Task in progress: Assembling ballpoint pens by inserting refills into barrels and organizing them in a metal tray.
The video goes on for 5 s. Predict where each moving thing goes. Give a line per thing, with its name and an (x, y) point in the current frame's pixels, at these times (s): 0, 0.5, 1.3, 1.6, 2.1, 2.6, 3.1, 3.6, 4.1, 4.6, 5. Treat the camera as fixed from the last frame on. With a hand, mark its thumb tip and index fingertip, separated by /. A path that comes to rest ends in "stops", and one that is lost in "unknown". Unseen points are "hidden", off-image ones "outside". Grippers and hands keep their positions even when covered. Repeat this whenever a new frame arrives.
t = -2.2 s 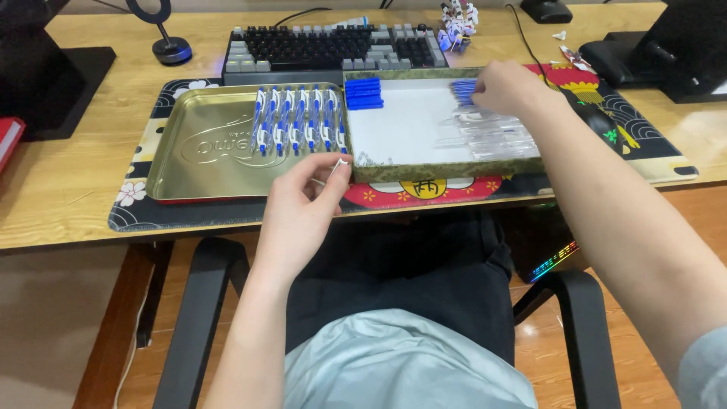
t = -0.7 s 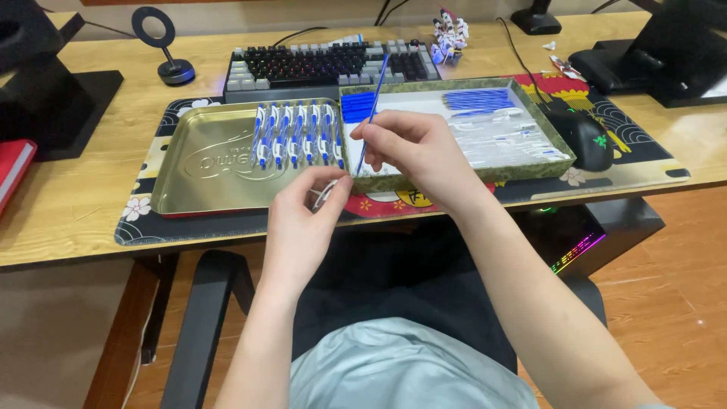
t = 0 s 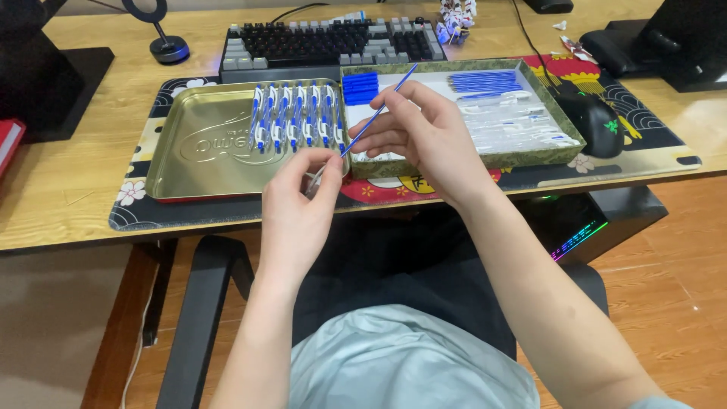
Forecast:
clear pen barrel with white clip: (316, 180) (311, 177) (294, 175) (292, 173) (298, 172) (303, 178) (309, 177) (312, 179) (299, 212) (303, 222) (305, 217)
thin blue ink refill: (378, 111) (338, 143) hidden hidden hidden hidden hidden hidden hidden hidden hidden
blue pen plunger: hidden hidden hidden (360, 89) (373, 118) (347, 127) (340, 141) (339, 151) (298, 139) (284, 147) (272, 153)
black computer mouse: (595, 125) (595, 125) (595, 125) (595, 125) (595, 125) (595, 125) (595, 125) (595, 125) (595, 125) (597, 111) (590, 110)
left hand: (334, 161)/(343, 158) (328, 156)/(331, 151) (310, 161)/(317, 158) (308, 157)/(314, 155) (316, 155)/(321, 151) (332, 157)/(336, 152) (336, 160)/(336, 152) (337, 163)/(340, 155) (304, 144)/(310, 152) (281, 156)/(281, 194) (257, 139)/(283, 188)
right hand: (389, 92)/(372, 107) (355, 133)/(328, 108) (369, 100)/(360, 99) (366, 89)/(360, 85) (347, 125)/(350, 117) (332, 148)/(319, 121) (344, 120)/(354, 124) (344, 143)/(348, 140) (459, 97)/(443, 95) (587, 103)/(598, 90) (579, 116)/(601, 86)

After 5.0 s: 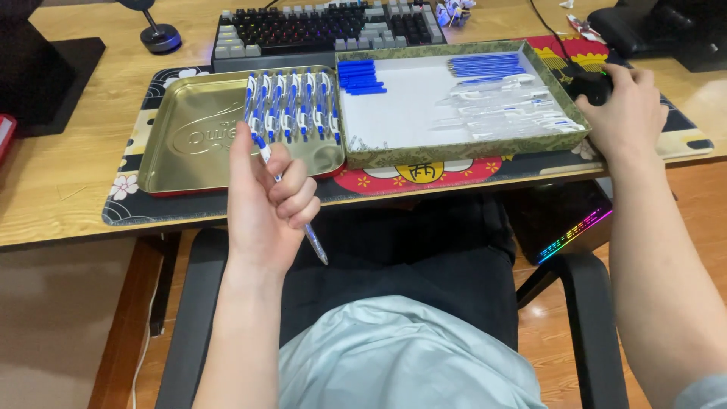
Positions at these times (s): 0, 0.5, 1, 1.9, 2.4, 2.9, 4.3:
black computer mouse: (594, 91) (611, 91) (612, 91) (609, 91) (604, 92) (605, 92) (604, 82)
left hand: (242, 126)/(271, 177) (263, 145)/(268, 178) (256, 140)/(261, 185) (229, 126)/(259, 186) (249, 130)/(267, 182) (250, 133)/(266, 182) (248, 137)/(266, 179)
right hand: (583, 98)/(607, 65) (600, 99)/(632, 74) (598, 99)/(627, 70) (597, 100)/(624, 71) (596, 100)/(611, 73) (596, 100)/(610, 73) (598, 88)/(609, 64)

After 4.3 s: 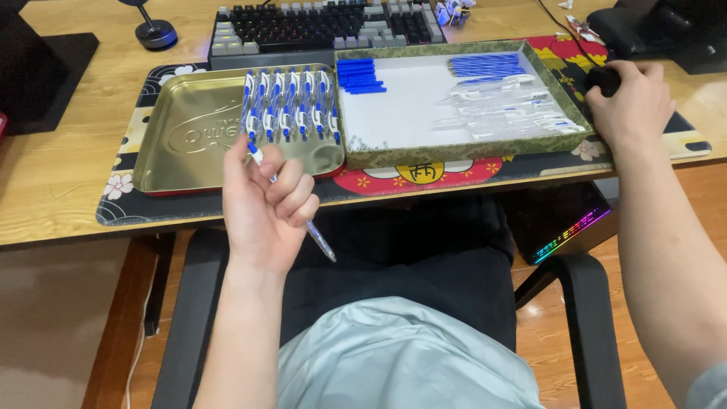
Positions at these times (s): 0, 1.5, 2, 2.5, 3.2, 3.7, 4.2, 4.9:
clear pen barrel with white clip: (294, 206) (143, 134) (157, 128) (217, 120) (240, 104) (241, 104) (242, 103) (232, 110)
blue pen plunger: (252, 147) (100, 64) (109, 129) hidden hidden hidden hidden hidden
black computer mouse: (604, 83) (598, 86) (598, 86) (600, 87) (599, 87) (600, 86) (596, 89) (586, 101)
left hand: (248, 136)/(266, 180) (110, 91)/(137, 85) (137, 121)/(113, 123) (184, 143)/(191, 162) (231, 119)/(235, 122) (236, 104)/(237, 140) (236, 106)/(241, 109) (266, 139)/(271, 130)
right hand: (598, 89)/(609, 65) (596, 90)/(606, 67) (594, 88)/(609, 67) (595, 90)/(610, 67) (595, 92)/(609, 70) (595, 92)/(610, 65) (589, 83)/(598, 66) (498, 119)/(498, 118)

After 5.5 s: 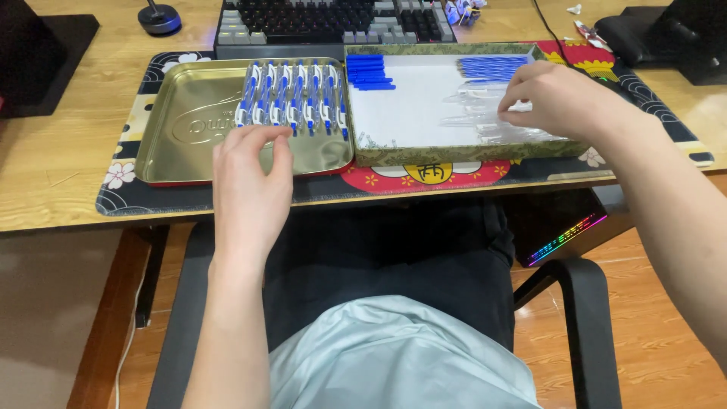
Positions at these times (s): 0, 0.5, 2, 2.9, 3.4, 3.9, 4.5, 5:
clear pen barrel with white clip: (491, 118) (354, 149) (302, 109) (309, 107) (324, 124) (330, 149) (330, 154) (325, 153)
small metal spring: hidden hidden hidden (371, 75) (361, 99) (358, 117) hidden hidden
left hand: (278, 141)/(293, 134) (389, 156)/(385, 126) (319, 134)/(306, 101) (303, 120)/(294, 115) (344, 140)/(318, 84) (346, 147)/(350, 120) (344, 148)/(345, 120) (337, 147)/(342, 121)
right hand: (507, 115)/(504, 115) (393, 150)/(385, 147) (372, 132)/(375, 141) (382, 84)/(377, 89) (363, 108)/(362, 104) (362, 122)/(361, 118) (374, 118)/(364, 103) (436, 82)/(434, 88)

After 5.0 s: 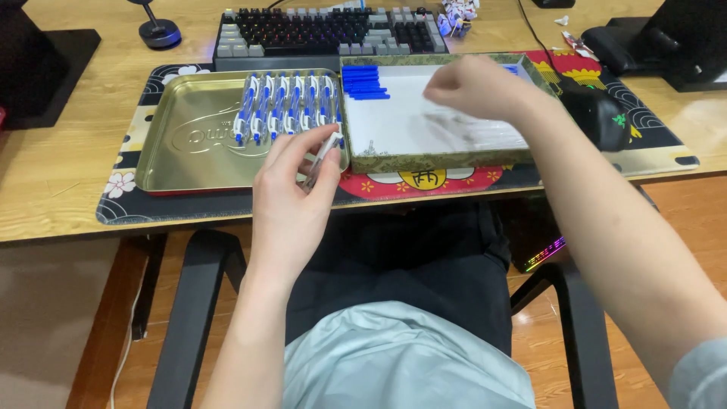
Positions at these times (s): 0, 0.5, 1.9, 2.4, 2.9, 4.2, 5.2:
clear pen barrel with white clip: (321, 160) (327, 164) (327, 175) (325, 176) (321, 182) (321, 178) (322, 172)
thin blue ink refill: hidden hidden (379, 153) (355, 158) hidden hidden hidden
left hand: (333, 154)/(338, 129) (341, 157)/(346, 136) (351, 168)/(354, 167) (352, 167)/(355, 160) (349, 172)/(352, 166) (343, 168)/(349, 162) (350, 159)/(355, 154)
right hand: (428, 91)/(427, 97) (476, 82)/(479, 82) (399, 140)/(394, 147) (386, 65)/(372, 107) (384, 99)/(380, 99) (391, 91)/(379, 79) (351, 147)/(354, 146)

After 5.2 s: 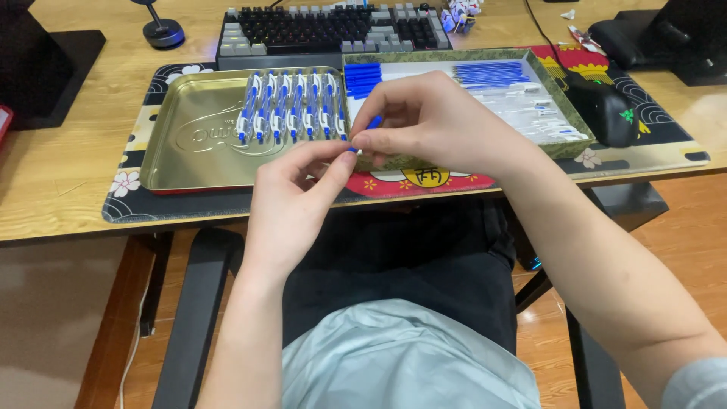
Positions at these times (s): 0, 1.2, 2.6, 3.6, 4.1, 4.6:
clear pen barrel with white clip: (324, 170) (327, 170) (289, 204) stops
blue pen plunger: (366, 133) (356, 144) hidden (251, 147) stops
black computer mouse: (605, 112) (605, 112) (594, 100) stops
left hand: (352, 157)/(357, 152) (354, 153)/(363, 155) (252, 140)/(260, 176) (254, 140)/(262, 176) (236, 129)/(258, 180) (241, 131)/(258, 179)
right hand: (353, 145)/(356, 144) (409, 170)/(369, 120) (582, 105)/(611, 76) (585, 108)/(611, 79) (585, 109)/(611, 79) (585, 109)/(614, 73)

